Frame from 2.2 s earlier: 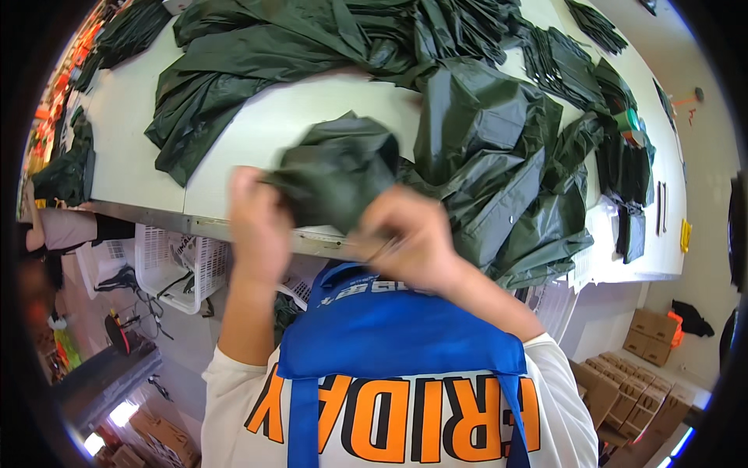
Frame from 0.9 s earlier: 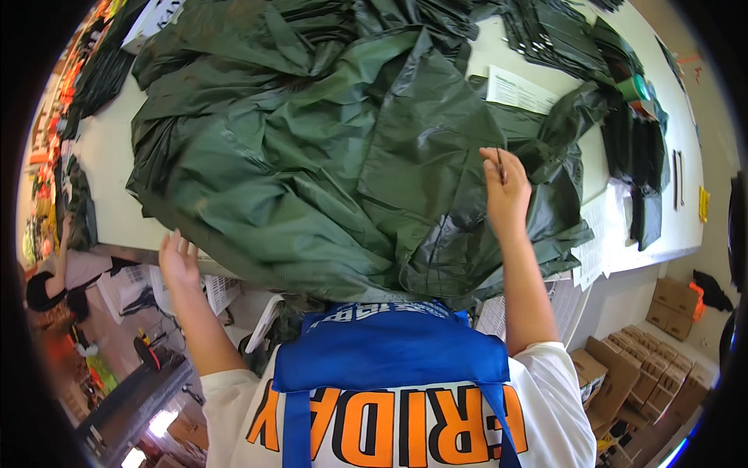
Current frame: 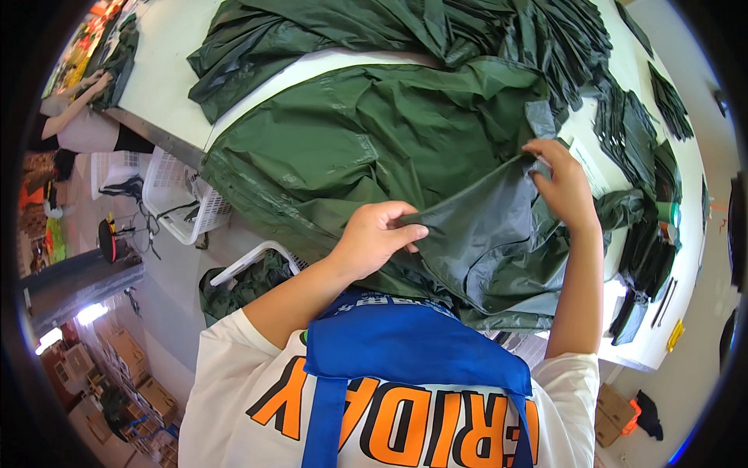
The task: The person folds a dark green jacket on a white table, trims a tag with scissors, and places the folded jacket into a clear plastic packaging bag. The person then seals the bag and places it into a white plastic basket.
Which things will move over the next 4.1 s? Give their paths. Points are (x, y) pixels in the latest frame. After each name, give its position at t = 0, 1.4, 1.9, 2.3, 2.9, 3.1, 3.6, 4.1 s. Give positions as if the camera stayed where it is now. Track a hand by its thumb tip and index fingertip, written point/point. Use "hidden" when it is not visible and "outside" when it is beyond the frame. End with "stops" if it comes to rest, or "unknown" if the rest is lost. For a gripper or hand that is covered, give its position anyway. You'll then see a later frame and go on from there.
dark green jacket: (386, 175) (368, 138) (373, 156) (360, 138) (369, 173) (372, 174) (372, 170) (378, 170)
metal thread snips: hidden (504, 117) (360, 144) (366, 200) (388, 123) (384, 123) (410, 116) (414, 126)
left hand: (422, 233)/(423, 225) (317, 74)/(320, 69) (339, 102)/(340, 89) (343, 104)/(334, 93) (356, 112)/(344, 94) (357, 111)/(344, 93) (354, 116)/(345, 99) (357, 119)/(346, 105)
right hand: (530, 169)/(526, 147) (473, 164)/(476, 150) (379, 125)/(361, 100) (371, 193)/(366, 156) (407, 131)/(391, 101) (404, 132)/(386, 105) (414, 132)/(409, 97) (420, 143)/(413, 107)

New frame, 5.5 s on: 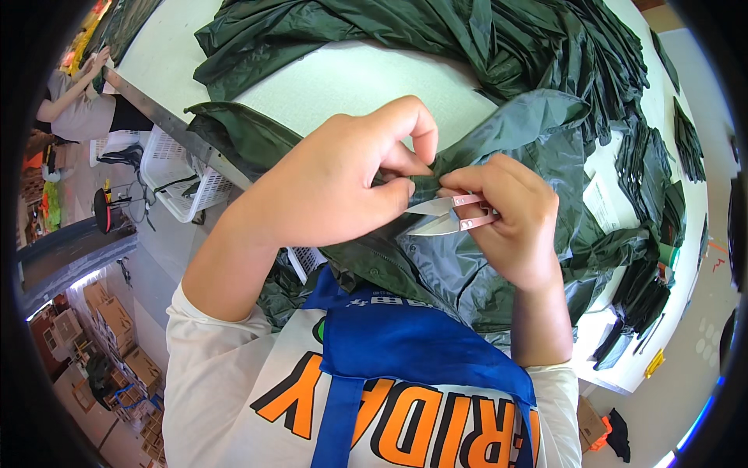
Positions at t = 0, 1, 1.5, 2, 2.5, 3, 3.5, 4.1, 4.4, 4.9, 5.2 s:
dark green jacket: (444, 246) (441, 234) (437, 231) (462, 198) (475, 178) (505, 161) (486, 173) (436, 190) (424, 174) (404, 196) (387, 182)
metal thread snips: (450, 214) (511, 190) (500, 193) (591, 146) (633, 122) (674, 215) (579, 250) (463, 278) (419, 219) (474, 167) (488, 190)
left hand: (391, 186)/(413, 159) (391, 196)/(430, 163) (379, 200)/(422, 169) (279, 186)/(285, 170) (273, 80)/(279, 59) (515, 215)/(530, 214) (478, 220)/(477, 216) (410, 205)/(413, 176) (377, 234)/(371, 223) (464, 255)/(462, 247) (331, 168)/(329, 153)
right hand: (454, 202)/(458, 186) (488, 214)/(513, 171) (490, 212)/(510, 167) (575, 128)/(594, 107) (613, 130)/(604, 116) (661, 199)/(661, 181) (652, 192)/(648, 173) (473, 279)/(462, 266) (422, 234)/(406, 201) (452, 217)/(446, 189) (461, 229)/(465, 214)

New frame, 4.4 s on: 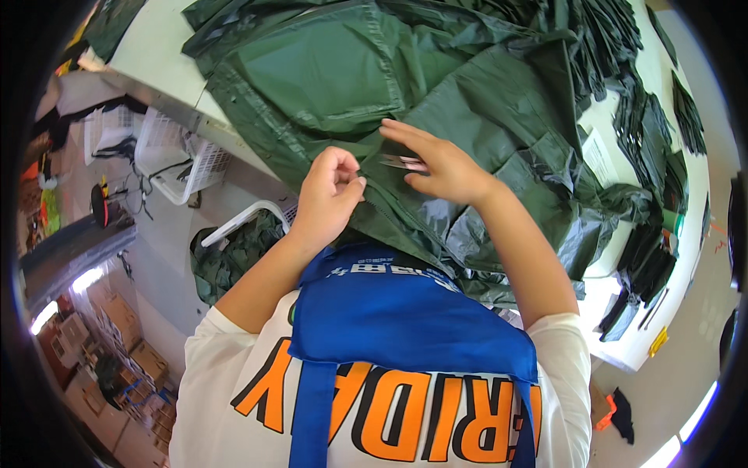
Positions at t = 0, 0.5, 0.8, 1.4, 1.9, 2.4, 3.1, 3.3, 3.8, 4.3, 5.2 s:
dark green jacket: (409, 117) (387, 132) (369, 121) (387, 106) (366, 96) (438, 166) (494, 226) (485, 246) (504, 268) (524, 266) (546, 293)
metal thread snips: (407, 164) (455, 94) (473, 117) (397, 173) (400, 177) (568, 89) (608, 197) (580, 194) (589, 200) (638, 220) (657, 246)
left hand: (363, 181)/(357, 169) (455, 190)/(452, 184) (315, 119)/(313, 105) (249, 82)/(244, 79) (201, 51)/(197, 52) (401, 80)/(407, 67) (509, 156)/(533, 160) (523, 169)/(546, 169) (558, 187)/(583, 195) (555, 201)/(582, 209) (529, 270)/(542, 266)
right hand: (411, 179)/(392, 145) (437, 147)/(430, 121) (448, 160)/(451, 146) (387, 183)/(388, 176) (391, 183)/(393, 177) (465, 113)/(494, 92) (511, 180)/(546, 160) (493, 175)/(518, 163) (525, 181)/(538, 180) (577, 219)/(582, 194) (606, 218)/(612, 216)

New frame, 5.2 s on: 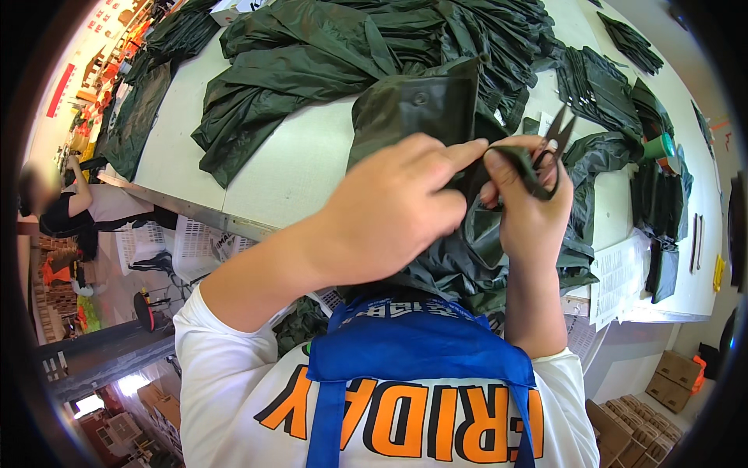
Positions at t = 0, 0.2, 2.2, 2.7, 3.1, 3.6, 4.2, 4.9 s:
dark green jacket: (467, 234) (466, 240) (428, 159) (409, 201) (415, 197) (422, 194) (433, 211) (407, 211)
metal thread snips: (553, 146) (540, 145) (608, 228) (540, 252) (525, 223) (529, 222) (574, 229) (396, 205)
left hand: (446, 224)/(443, 212) (466, 207)/(471, 163) (161, 17)/(164, 37) (238, 167)/(222, 173) (413, 204)/(417, 198) (422, 206)/(418, 201) (353, 217)/(351, 206) (296, 216)/(301, 210)
right hand: (484, 156)/(492, 153) (482, 163)/(487, 149) (587, 240)/(590, 246) (522, 248)/(532, 241) (523, 235)/(527, 229) (524, 233)/(531, 230) (570, 230)/(575, 229) (399, 217)/(403, 209)

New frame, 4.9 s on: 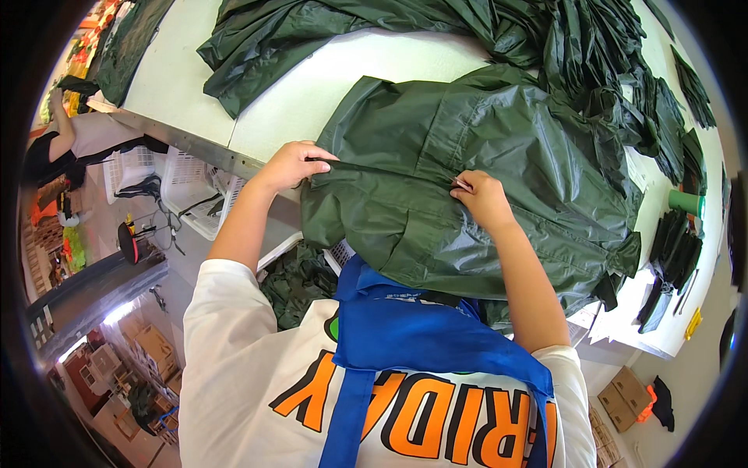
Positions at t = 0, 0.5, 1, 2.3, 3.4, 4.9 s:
dark green jacket: (462, 187) (477, 178) (482, 201) (559, 224) (524, 244) hidden
metal thread snips: (463, 185) hidden hidden hidden (647, 232) (647, 232)
left hand: (327, 168)/(334, 161) (347, 124)/(339, 99) (321, 238)/(345, 218) (147, 126)/(164, 92) unknown
right hand: (454, 194)/(461, 185) (553, 138)/(563, 132) (622, 259)/(621, 252) (677, 280)/(678, 263) (617, 359)/(625, 343) (696, 388)/(701, 378)

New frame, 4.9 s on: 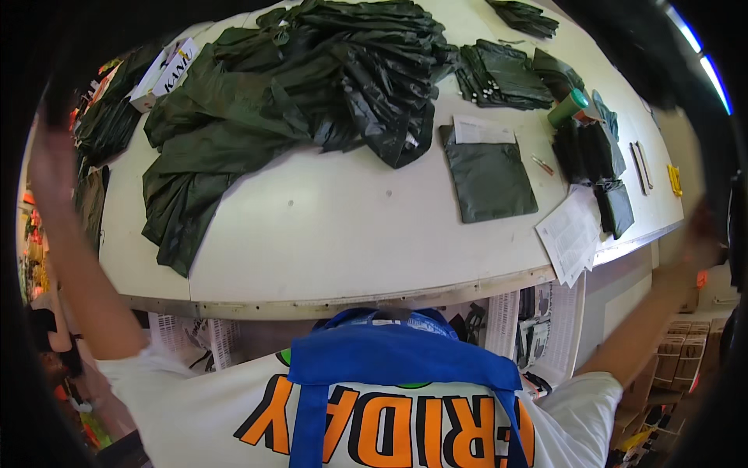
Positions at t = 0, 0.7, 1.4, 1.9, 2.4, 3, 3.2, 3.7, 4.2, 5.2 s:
dark green jacket: (666, 70) (341, 194) (349, 173) (351, 165) (372, 202) (349, 193) (332, 198) (334, 199) (349, 192) (352, 204)
right hand: (690, 210)/(689, 199) (472, 306)/(481, 295) (485, 158)/(486, 150) (478, 117)/(486, 105) (503, 198)/(511, 177) (337, 200)/(332, 214) (341, 208)/(337, 216) (357, 238)/(341, 230) (368, 238)/(373, 230) (431, 244)/(447, 223)

